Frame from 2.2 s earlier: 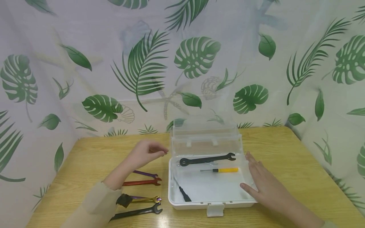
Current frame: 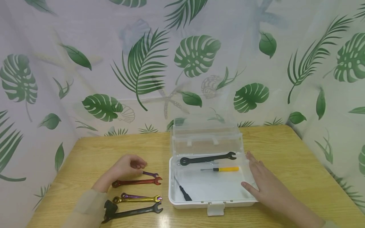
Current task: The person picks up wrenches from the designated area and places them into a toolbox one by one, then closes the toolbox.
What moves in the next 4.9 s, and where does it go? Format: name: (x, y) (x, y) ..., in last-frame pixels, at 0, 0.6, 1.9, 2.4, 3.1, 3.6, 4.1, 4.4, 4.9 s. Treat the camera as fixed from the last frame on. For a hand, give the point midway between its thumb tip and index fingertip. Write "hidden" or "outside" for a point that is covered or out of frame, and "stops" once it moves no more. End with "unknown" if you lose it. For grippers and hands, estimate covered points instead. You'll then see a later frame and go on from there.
small dark purple wrench: (145, 173) (144, 172) (146, 171) (146, 170) (144, 160) (144, 155) (150, 150) (158, 148) (176, 149)
left hand: (154, 164) (153, 167) (153, 166) (154, 165) (151, 156) (152, 152) (157, 148) (164, 146) (179, 146)

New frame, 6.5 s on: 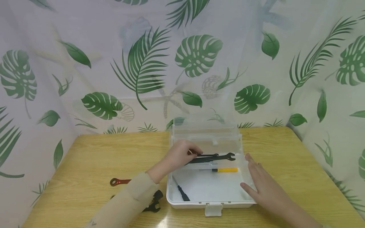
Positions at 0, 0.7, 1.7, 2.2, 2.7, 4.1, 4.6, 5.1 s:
red wrench: (123, 182) (123, 182) (123, 182) (123, 182) (123, 182) (123, 182) (123, 182) (137, 181)
left hand: (204, 151) (203, 151) (197, 152) (189, 150) (179, 152) (157, 166) (152, 170) (150, 175)

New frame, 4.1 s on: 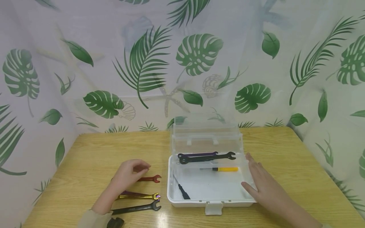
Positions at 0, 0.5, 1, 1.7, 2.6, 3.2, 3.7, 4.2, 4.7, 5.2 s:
red wrench: (143, 179) (143, 179) (137, 179) (138, 179) (138, 179) (139, 178) (139, 176) (140, 170) (141, 164) (143, 158)
left hand: (157, 164) (153, 169) (150, 173) (150, 175) (151, 174) (151, 174) (150, 171) (149, 166) (150, 161) (152, 155)

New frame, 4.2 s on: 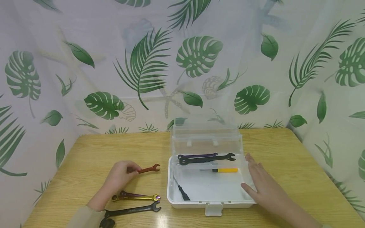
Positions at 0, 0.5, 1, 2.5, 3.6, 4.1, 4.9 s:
red wrench: (140, 171) (141, 165) (143, 159) (182, 151) (205, 153) stops
left hand: (149, 167) (150, 162) (152, 156) (188, 148) (210, 149) stops

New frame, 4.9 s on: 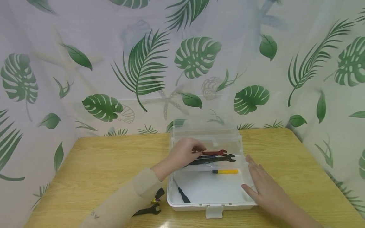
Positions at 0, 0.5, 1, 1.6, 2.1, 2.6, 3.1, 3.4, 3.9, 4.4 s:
left hand: (208, 148) (203, 148) (194, 148) (181, 151) (169, 157) (160, 162) (154, 170) (152, 174) (151, 180) (150, 187)

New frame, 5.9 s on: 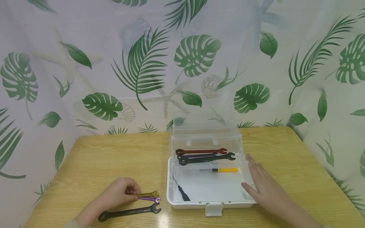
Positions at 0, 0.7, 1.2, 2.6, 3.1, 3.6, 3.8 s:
gold wrench: (139, 195) (139, 192) (137, 187) (143, 163) (155, 158) (168, 154) (176, 153)
left hand: (149, 191) (148, 186) (148, 182) (152, 159) (163, 155) (176, 151) (182, 150)

